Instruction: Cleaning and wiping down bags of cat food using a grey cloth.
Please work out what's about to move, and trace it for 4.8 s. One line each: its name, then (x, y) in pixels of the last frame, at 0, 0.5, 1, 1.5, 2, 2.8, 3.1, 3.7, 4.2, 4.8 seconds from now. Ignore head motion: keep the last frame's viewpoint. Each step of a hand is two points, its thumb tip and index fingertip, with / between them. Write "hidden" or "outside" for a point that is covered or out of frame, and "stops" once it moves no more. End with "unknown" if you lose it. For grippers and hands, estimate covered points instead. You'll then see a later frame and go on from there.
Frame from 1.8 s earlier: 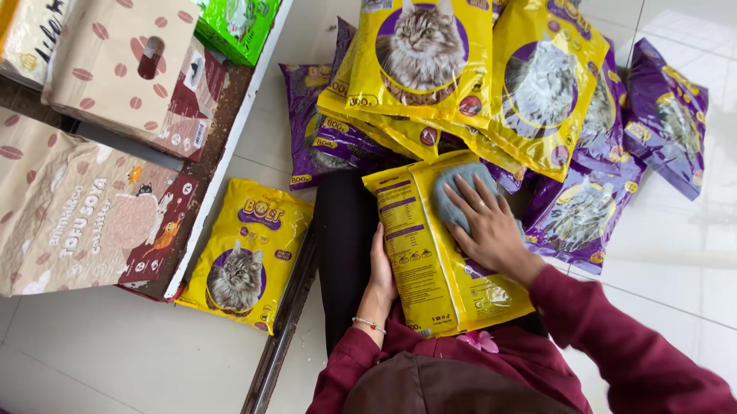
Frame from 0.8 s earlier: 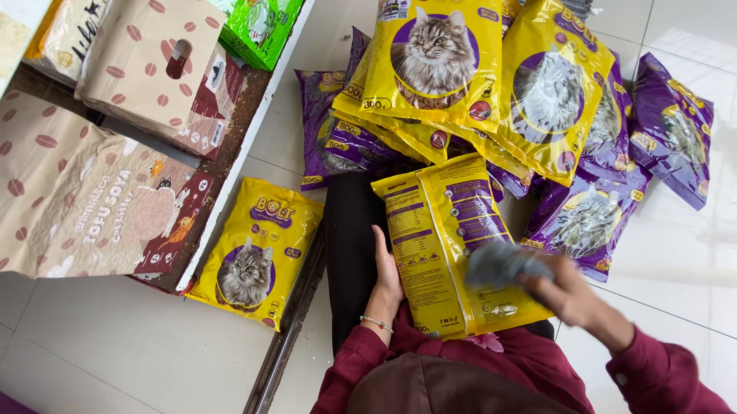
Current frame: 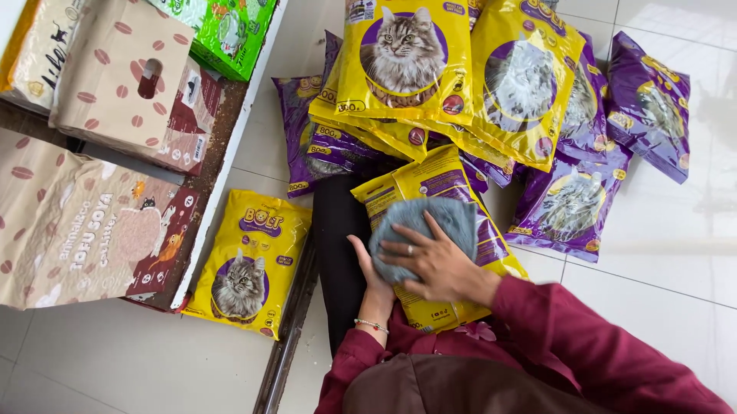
grey cloth: (424, 236) (512, 283) (479, 245) (417, 207) (493, 287) (423, 176) (469, 208) (452, 217) (509, 212) (507, 239)
yellow Bolt cat food bag: (435, 241) (434, 241) (430, 240) (433, 240) (431, 236) (425, 240) (431, 238) (428, 248) (440, 239) (450, 252)
left hand: (348, 232)/(389, 221) (378, 230)/(404, 223) (363, 214)/(402, 225) (369, 222)/(402, 221) (370, 228)/(403, 220) (373, 219)/(401, 217) (386, 220)/(398, 226) (385, 229)/(396, 224) (528, 271)/(490, 219) (433, 250)/(398, 223)
right hand: (405, 279)/(382, 258) (511, 327)/(481, 321) (454, 284)/(437, 247) (389, 249)/(372, 226) (490, 336)/(463, 320) (390, 196)/(389, 177) (460, 231)/(459, 199) (409, 239)/(421, 195) (500, 226)/(488, 236) (480, 246)/(481, 235)

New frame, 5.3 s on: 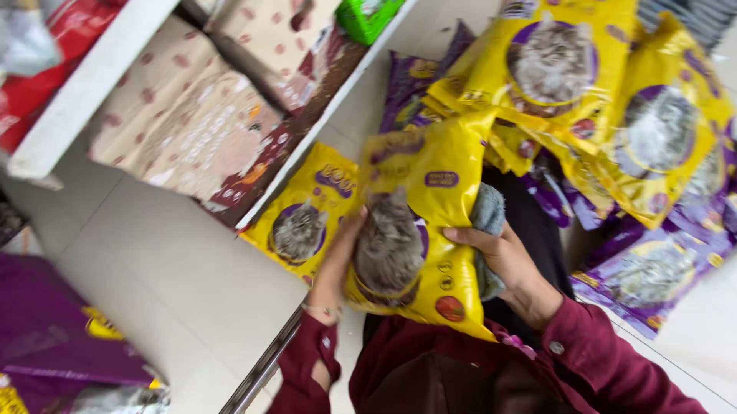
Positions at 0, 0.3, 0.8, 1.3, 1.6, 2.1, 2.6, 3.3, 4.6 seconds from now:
grey cloth: (489, 236) (361, 272) (352, 185) (356, 197) (374, 147) (548, 98) (529, 188) (540, 126) (570, 215)
yellow Bolt cat food bag: (415, 228) (322, 211) (310, 211) (309, 206) (295, 214) (332, 179) stops
yellow Bolt cat food bag with sticker: (553, 60) (553, 60) (553, 60) (553, 60) (553, 60) (507, 97) (479, 181) (492, 145) (513, 192)
left hand: (381, 190)/(362, 204) (303, 205)/(288, 173) (340, 225)/(321, 188) (340, 205)/(325, 178) (334, 183)/(320, 164) (465, 125)/(437, 58) (462, 197)/(421, 150) (483, 137)/(437, 123) (508, 228)/(466, 186)
right hand: (447, 238)/(455, 215) (346, 247)/(357, 254) (338, 181)/(349, 138) (334, 193)/(337, 164) (364, 138)/(368, 135) (471, 138)/(497, 67) (473, 216)/(497, 167) (508, 146)/(544, 121) (545, 235)/(567, 207)

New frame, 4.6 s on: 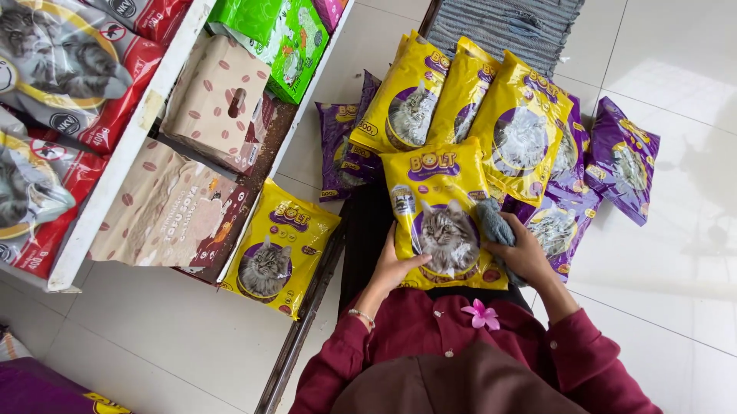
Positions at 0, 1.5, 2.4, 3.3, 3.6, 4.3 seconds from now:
grey cloth: (494, 225) (529, 173) (465, 170) (422, 114) (411, 158) (478, 103)
yellow Bolt cat food bag with sticker: (443, 216) (464, 171) (444, 157) (442, 163) (446, 165) (453, 156)
left hand: (443, 254)/(403, 219) (437, 166)/(421, 156) (425, 168)/(400, 146) (433, 181)/(406, 155) (430, 182)/(411, 160) (430, 173)/(412, 149)
right hand: (478, 248)/(491, 217) (501, 185)/(513, 180) (446, 207)/(446, 152) (382, 134)/(391, 104) (386, 185)/(402, 175) (439, 116)/(463, 90)

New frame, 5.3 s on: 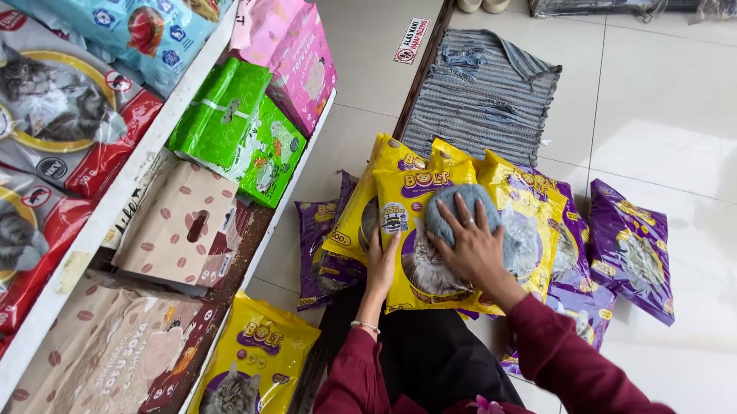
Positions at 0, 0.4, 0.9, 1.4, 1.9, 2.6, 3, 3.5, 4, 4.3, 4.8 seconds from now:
grey cloth: (463, 213) (455, 179) (452, 209) (425, 230) (445, 178) (386, 210) (394, 190) (424, 175) (452, 218) (412, 260) (459, 257)
left hand: (403, 227)/(383, 219) (400, 263)/(390, 255) (394, 266)/(392, 260) (391, 268)/(386, 256) (395, 264)/(392, 256) (393, 261)/(388, 253) (387, 258)/(389, 262) (386, 260)/(390, 266) (384, 251)/(389, 253) (362, 251)/(383, 252) (397, 260)/(388, 245)
right hand: (429, 231)/(437, 201) (419, 179)/(429, 156) (419, 230)/(415, 195) (387, 262)/(379, 234) (401, 181)/(405, 159) (355, 224)/(363, 213) (358, 215)/(362, 191) (384, 181)/(397, 177) (418, 235)/(421, 207) (372, 290)/(373, 259) (425, 290)/(428, 255)

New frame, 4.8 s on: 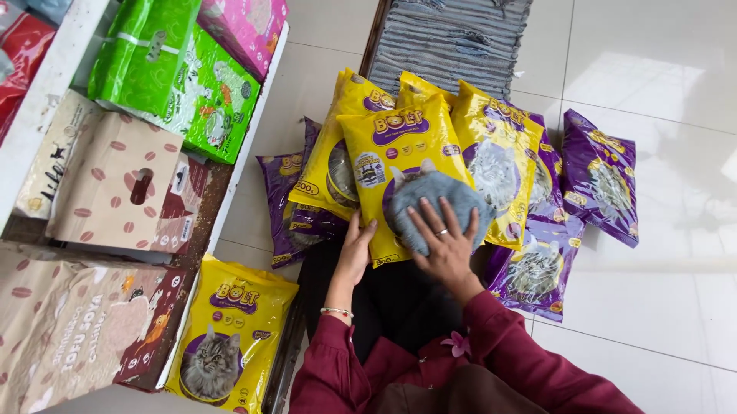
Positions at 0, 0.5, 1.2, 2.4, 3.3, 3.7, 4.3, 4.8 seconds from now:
grey cloth: (440, 209) (463, 218) (456, 193) (420, 125) (385, 197) (428, 259) (415, 220) (445, 222)
left hand: (376, 217)/(366, 202) (374, 216)/(369, 205) (386, 217)/(372, 209) (381, 219)/(376, 212) (315, 225)/(358, 213) (332, 215)/(369, 208) (343, 209)/(369, 208) (374, 211)/(362, 217)
right hand: (406, 245)/(408, 209) (426, 236)/(437, 203) (421, 217)/(427, 181) (374, 132)/(384, 115) (355, 238)/(351, 216) (402, 305)/(409, 291) (395, 264)/(384, 230) (414, 262)/(411, 225)

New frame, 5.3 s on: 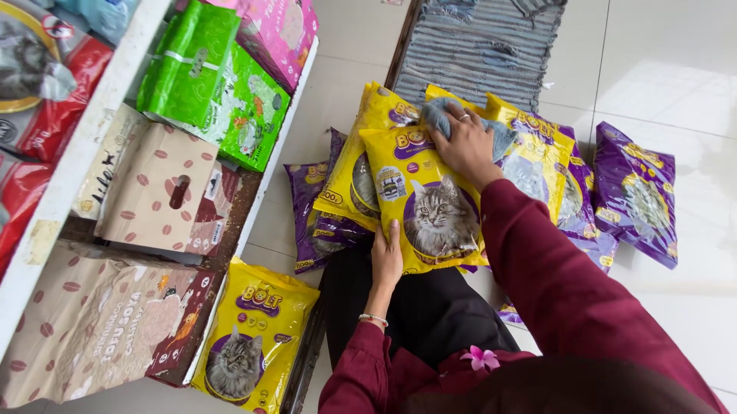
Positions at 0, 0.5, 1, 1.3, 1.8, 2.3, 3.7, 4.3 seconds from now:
grey cloth: (466, 127) (490, 216) (452, 135) (404, 138) (399, 197) (442, 157) (576, 179) (469, 114)
yellow Bolt cat food bag with sticker: (427, 198) (433, 193) (428, 202) (433, 199) (434, 191) (424, 198) (443, 166) (442, 170)
left hand: (395, 219)/(388, 220) (397, 217)/(384, 218) (398, 216)/(382, 223) (392, 218)/(378, 224) (364, 214)/(376, 219) (392, 214)/(376, 220) (411, 197)/(391, 171) (421, 210)/(402, 181)
right hand: (427, 129)/(435, 115) (453, 244)/(459, 206) (406, 137)/(420, 131) (360, 149)/(371, 135) (371, 231)/(368, 210) (411, 183)/(406, 153) (538, 199)/(568, 161) (439, 120)/(443, 102)

